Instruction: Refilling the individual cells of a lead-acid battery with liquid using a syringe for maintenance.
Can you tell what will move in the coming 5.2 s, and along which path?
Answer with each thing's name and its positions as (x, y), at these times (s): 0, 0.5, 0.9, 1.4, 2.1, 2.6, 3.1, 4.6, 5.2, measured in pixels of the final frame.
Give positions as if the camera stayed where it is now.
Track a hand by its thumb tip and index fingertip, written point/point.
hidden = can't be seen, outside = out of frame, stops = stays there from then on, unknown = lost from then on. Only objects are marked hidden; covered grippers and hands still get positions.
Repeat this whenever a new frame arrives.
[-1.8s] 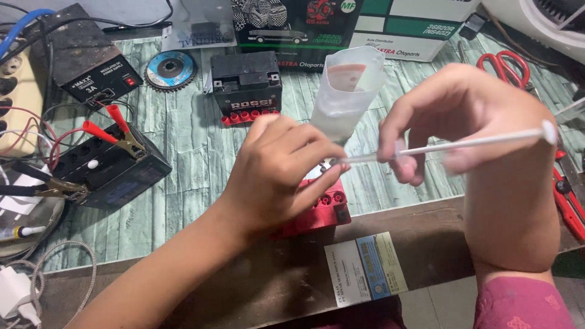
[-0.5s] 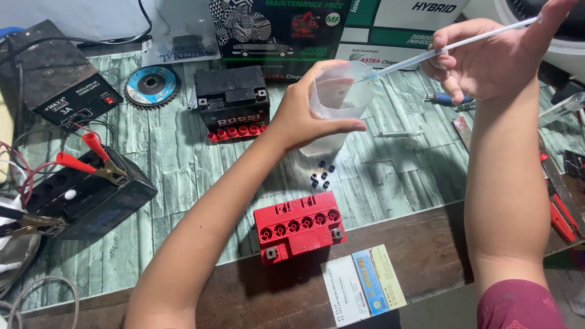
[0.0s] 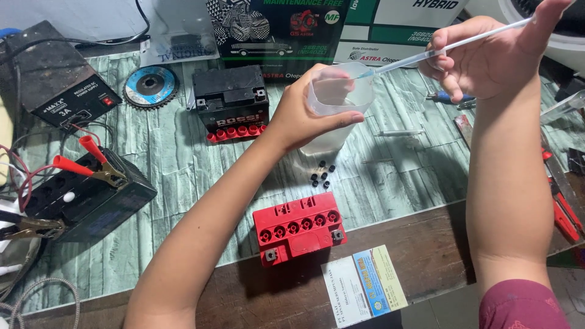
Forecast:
thin clear syringe with white plunger: (431, 53) (429, 56) (428, 56) (425, 59) (422, 63) (415, 67) (411, 70) (380, 160) (345, 180)
left hand: (360, 119)/(349, 82) (348, 140)/(340, 93) (346, 138)/(338, 96) (347, 138)/(338, 96) (347, 137)/(339, 95) (347, 137)/(338, 94) (347, 136)/(337, 95) (290, 141)/(288, 140) (328, 211)/(329, 197)
right hand: (561, 2)/(436, 47) (551, 5)/(437, 50) (549, 4)/(441, 48) (540, 10)/(446, 50) (511, 25)/(448, 58) (468, 37)/(438, 64) (461, 39)/(437, 63) (403, 155)/(398, 135) (349, 178)/(346, 163)

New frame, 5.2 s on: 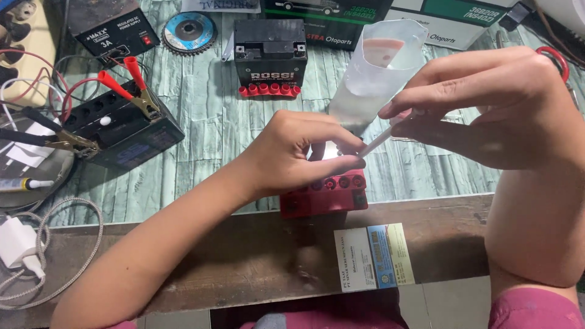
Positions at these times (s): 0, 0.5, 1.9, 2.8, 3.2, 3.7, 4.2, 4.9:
thin clear syringe with white plunger: (384, 136) (373, 140) (340, 167) (336, 162) (337, 163) (343, 160) (347, 158) (351, 156)
left hand: (359, 169)/(362, 154) (355, 173)/(355, 161) (329, 181)/(333, 178) (328, 190)/(315, 180) (324, 184)/(319, 182) (328, 182)/(317, 182) (328, 184)/(321, 185) (329, 184)/(322, 184)
right hand: (390, 133)/(390, 117) (383, 129)/(381, 118) (353, 167)/(330, 146) (331, 159)/(314, 135) (332, 155)/(324, 114) (346, 139)/(343, 92) (347, 132)/(351, 73) (356, 168)/(339, 90)

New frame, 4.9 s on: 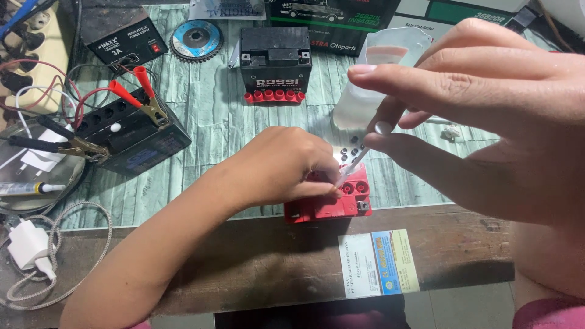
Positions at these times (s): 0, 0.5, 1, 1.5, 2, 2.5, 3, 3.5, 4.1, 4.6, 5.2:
thin clear syringe with white plunger: (355, 162) (357, 163) (356, 170) (460, 117) (475, 26) (470, 26) (477, 24) (477, 25) (475, 27) stops
left hand: (333, 189)/(326, 189) (331, 193)/(329, 190) (336, 195)/(329, 187) (323, 172)/(333, 152) (312, 126)/(338, 137) (306, 116)/(334, 127) (302, 107)/(331, 106) (302, 106)/(332, 107) (302, 105)/(333, 108) (301, 106)/(333, 109) (305, 111)/(335, 112)
right hand: (359, 175)/(341, 99) (387, 157)/(332, 131) (385, 140)/(341, 175) outside/(478, 111) outside/(513, 20) outside/(497, 21) outside/(492, 18) outside/(494, 17) outside/(491, 19) outside/(494, 16) outside/(497, 20)

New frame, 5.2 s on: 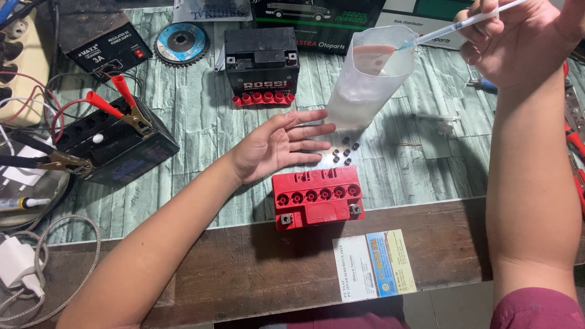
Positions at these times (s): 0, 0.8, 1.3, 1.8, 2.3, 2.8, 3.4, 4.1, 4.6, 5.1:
thin clear syringe with white plunger: (461, 25) (458, 27) (460, 28) (460, 28) (461, 29) (459, 29) (434, 33) (473, 42) (393, 151) (380, 169)
left hand: (295, 115)/(326, 114) (296, 115)/(326, 114) (296, 115)/(327, 115) (296, 116)/(327, 115) (296, 116)/(327, 115) (296, 116)/(327, 116) (296, 116)/(327, 116) (309, 128)/(327, 137) (319, 141)/(337, 144) (320, 139)/(338, 138)
right hand: outside/(486, 16) (571, 0)/(491, 20) outside/(490, 15) outside/(501, 20) outside/(511, 24) (532, 7)/(505, 27) (488, 7)/(456, 21) (503, 32)/(475, 30) (402, 129)/(405, 132) (381, 166)/(386, 152)

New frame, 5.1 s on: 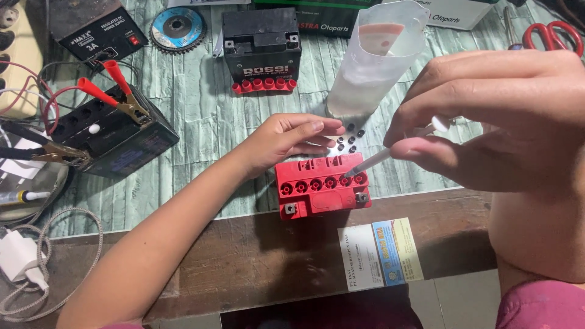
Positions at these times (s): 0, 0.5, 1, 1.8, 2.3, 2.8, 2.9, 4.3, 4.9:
thin clear syringe with white plunger: (386, 154) (382, 147) (386, 139) (356, 150) (347, 152) (342, 168) (342, 169) (338, 168) (344, 164)
left hand: (321, 126)/(340, 124) (324, 119)/(344, 115) (340, 142)/(347, 152) (329, 150)/(331, 159) (348, 168)/(339, 159) (324, 178)/(296, 176) (318, 176)/(301, 175) (331, 179)/(320, 178) (332, 173)/(313, 181)
right hand: (387, 150)/(392, 135) (384, 137)/(391, 123) (388, 117)/(398, 112) (344, 138)/(362, 132) (337, 152)/(358, 144) (335, 174)/(340, 169) (334, 175)/(338, 168) (332, 159)/(338, 139) (339, 160)/(374, 155)

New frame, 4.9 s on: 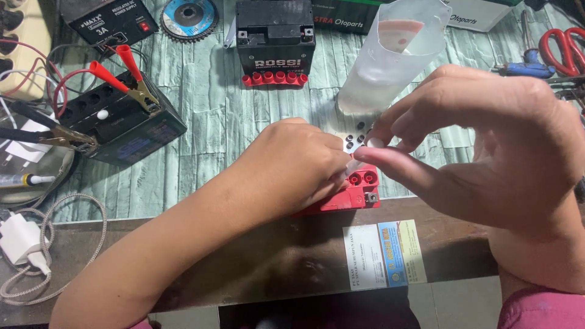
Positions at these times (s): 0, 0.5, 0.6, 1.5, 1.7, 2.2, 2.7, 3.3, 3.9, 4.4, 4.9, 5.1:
thin clear syringe with white plunger: (356, 162) (366, 165) (368, 167) (370, 166) (367, 164) (396, 186) (419, 201) (441, 211) (576, 22) (535, 11) (525, 6) (521, 9)
left hand: (341, 170)/(322, 178) (345, 168)/(321, 178) (344, 169)/(322, 177) (352, 167)/(328, 175) (346, 172)/(320, 181) (352, 186)/(346, 177) (360, 189)/(352, 181) (371, 189)/(348, 177) (316, 97)/(333, 98) (275, 58)/(330, 74) (283, 69)/(337, 85) (286, 71)/(337, 85)
right hand: (355, 157)/(392, 153) (363, 153)/(427, 154) (369, 159)/(444, 152) (411, 173)/(441, 107) (412, 182)/(377, 115) (522, 168)/(387, 182) (558, 210)/(411, 201) (566, 177)/(431, 230) outside outside/(535, 1) outside outside

